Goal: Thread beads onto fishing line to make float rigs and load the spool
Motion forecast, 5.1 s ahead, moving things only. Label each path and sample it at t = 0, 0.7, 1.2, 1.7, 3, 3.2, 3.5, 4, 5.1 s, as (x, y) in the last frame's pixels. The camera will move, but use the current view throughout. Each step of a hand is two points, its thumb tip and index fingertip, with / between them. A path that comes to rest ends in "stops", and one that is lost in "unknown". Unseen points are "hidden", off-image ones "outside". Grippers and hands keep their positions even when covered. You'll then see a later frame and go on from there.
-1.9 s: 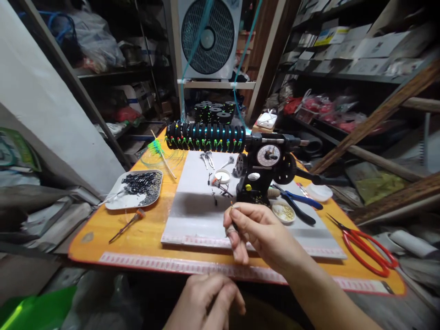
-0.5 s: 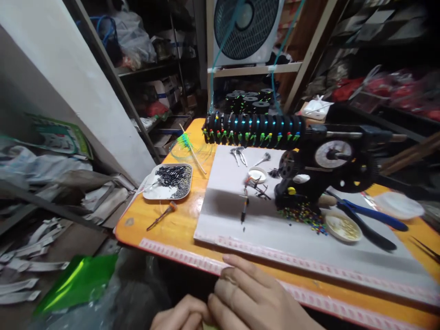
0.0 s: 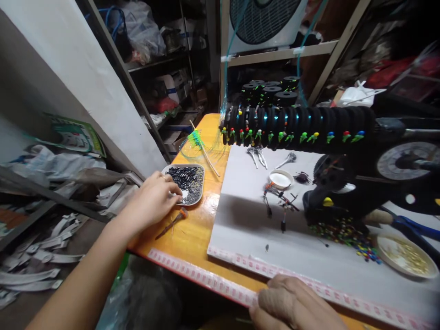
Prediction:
left hand: (181, 195)/(181, 199) (202, 229)/(199, 229) outside outside outside/(253, 321) outside/(250, 329) outside outside outside

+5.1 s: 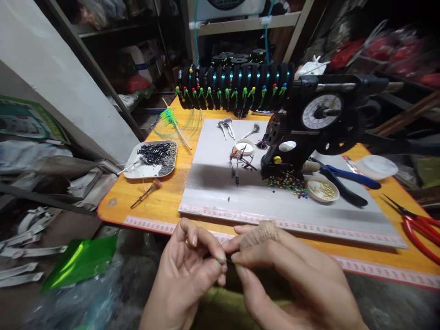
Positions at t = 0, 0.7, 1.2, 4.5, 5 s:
thin clear fishing line: (229, 259) (231, 270) (232, 270) hidden hidden
small gold swivel: hidden hidden hidden (315, 241) (273, 265)
right hand: (249, 269)/(237, 275) (257, 271)/(253, 297) (256, 272)/(253, 299) (322, 244)/(324, 249) (282, 272)/(283, 273)

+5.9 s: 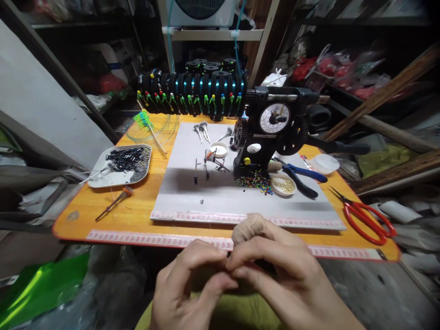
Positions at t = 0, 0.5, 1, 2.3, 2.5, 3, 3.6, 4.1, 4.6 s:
thin clear fishing line: (228, 269) (234, 245) (228, 240) (229, 210) (228, 212) (235, 208) (237, 202) (227, 200) (230, 196)
small gold swivel: (230, 262) (229, 251) (228, 241) hidden hidden hidden hidden hidden hidden
left hand: (225, 275)/(223, 259) (209, 240)/(225, 243) (219, 234)/(207, 218) (210, 219)/(217, 210) (210, 213)/(211, 202) (221, 215)/(225, 185) (220, 205)/(233, 207) (209, 202)/(217, 205) (214, 197)/(224, 198)
right hand: (235, 262)/(230, 275) (252, 261)/(250, 273) (232, 234)/(240, 231) (244, 214)/(241, 208) (244, 219)/(247, 216) (255, 216)/(267, 216) (244, 204)/(258, 192) (245, 204)/(238, 199) (248, 210)/(231, 201)

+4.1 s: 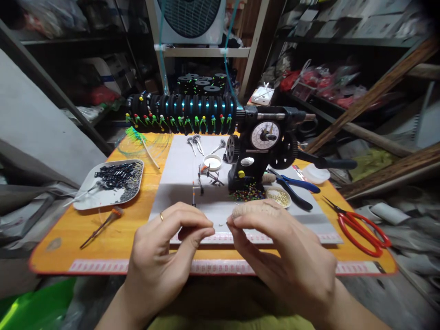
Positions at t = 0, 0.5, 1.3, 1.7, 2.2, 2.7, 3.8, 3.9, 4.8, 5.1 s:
thin clear fishing line: (221, 225) (225, 221) (222, 221) (213, 213) (209, 211) (215, 211) (213, 215) (214, 217) (212, 228) (211, 232)
small gold swivel: hidden hidden (221, 222) hidden hidden hidden (209, 218) (208, 220) (211, 230) (210, 233)
left hand: (203, 227)/(211, 232) (209, 221)/(218, 224) (214, 223)/(218, 229) (208, 214)/(209, 221) (205, 213)/(209, 220) (208, 217)/(217, 220) (204, 220)/(206, 222) (203, 221)/(204, 227) (207, 230)/(208, 234) (205, 230)/(206, 236)
right hand: (240, 228)/(233, 227) (244, 236)/(225, 231) (241, 227)/(249, 212) (221, 216)/(218, 216) (219, 229)/(216, 237) (221, 217)/(218, 219) (225, 215)/(220, 218) (226, 215)/(221, 220) (220, 229)/(214, 234) (219, 235)/(212, 241)

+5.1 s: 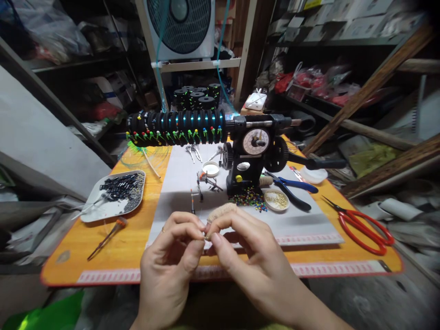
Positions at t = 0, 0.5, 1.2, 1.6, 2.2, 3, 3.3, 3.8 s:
thin clear fishing line: (208, 237) (207, 241) (210, 239) (209, 241) (211, 238) (214, 236) (216, 235) (221, 234)
left hand: (202, 236)/(203, 241) (202, 236)/(202, 244) (201, 237)/(205, 245) (204, 240)/(203, 242) (193, 246)/(206, 238) (203, 236)/(206, 239) stops
right hand: (215, 240)/(209, 245) (214, 242)/(206, 249) (218, 239)/(222, 252) (223, 242)/(209, 239) (223, 237)/(219, 242) (224, 232)/(222, 238) (228, 232)/(225, 236) (235, 235)/(232, 236)

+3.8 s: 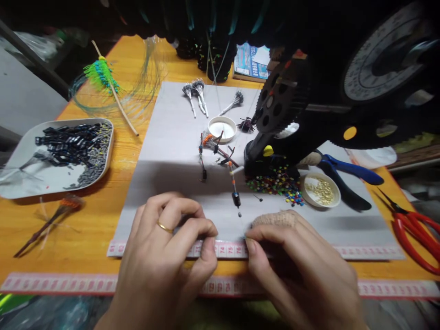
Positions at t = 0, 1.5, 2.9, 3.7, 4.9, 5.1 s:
row of black line spools: (206, 14) (184, 11) (177, 12) stops
thin clear fishing line: (231, 239) (245, 240) (231, 247) stops
right hand: (253, 241)/(251, 246) (259, 239)/(258, 253) (256, 248)/(253, 259) (255, 252)/(254, 258) stops

